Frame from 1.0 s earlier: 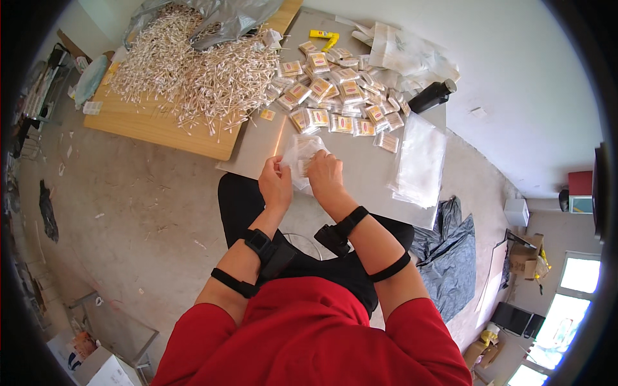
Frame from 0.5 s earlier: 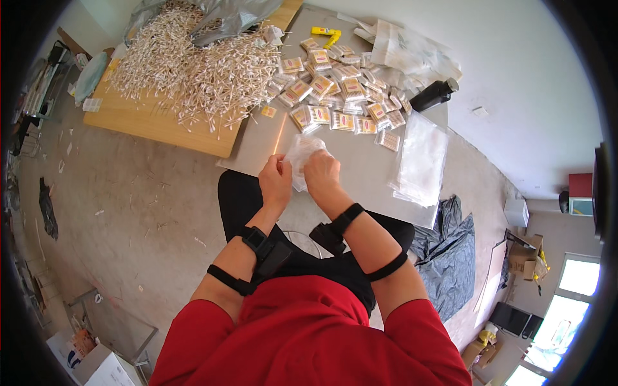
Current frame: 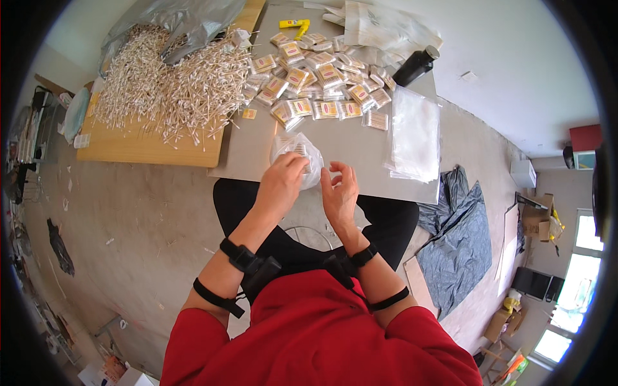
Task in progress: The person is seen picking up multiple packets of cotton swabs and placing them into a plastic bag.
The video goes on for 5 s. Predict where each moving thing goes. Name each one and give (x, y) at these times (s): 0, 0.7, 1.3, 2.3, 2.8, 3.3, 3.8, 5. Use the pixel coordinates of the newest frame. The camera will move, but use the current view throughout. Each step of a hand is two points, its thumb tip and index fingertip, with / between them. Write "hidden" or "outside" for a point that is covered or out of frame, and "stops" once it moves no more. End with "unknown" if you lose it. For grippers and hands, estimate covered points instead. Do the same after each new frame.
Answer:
packet of cotton swabs: (302, 156) (297, 168) (306, 165) (303, 151) (308, 164) (302, 161) (297, 158) (297, 158)
left hand: (300, 172)/(304, 160) (293, 161)/(292, 159) (297, 160)/(297, 160) (288, 165)/(296, 157) (290, 164)/(307, 151) (295, 171)/(311, 158) (268, 169)/(263, 154) (285, 158)/(278, 152)
right hand: (316, 174)/(325, 165) (307, 172)/(309, 171) (310, 174)/(317, 170) (311, 154)/(313, 165) (304, 183)/(313, 174) (318, 177)/(318, 173) (314, 185)/(315, 166) (307, 154)/(315, 146)

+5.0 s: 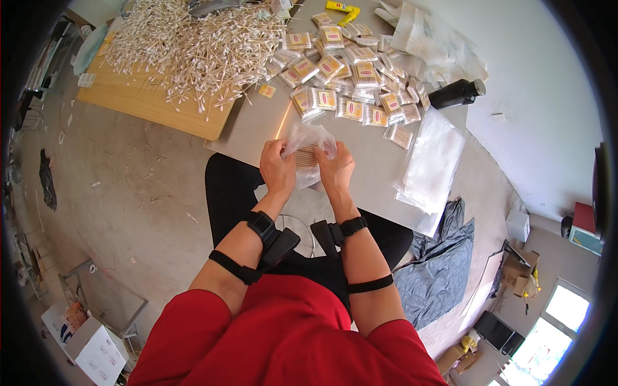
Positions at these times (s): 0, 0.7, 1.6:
right hand: (318, 151)/(329, 144) (313, 144)/(322, 135) (398, 143)/(406, 131)

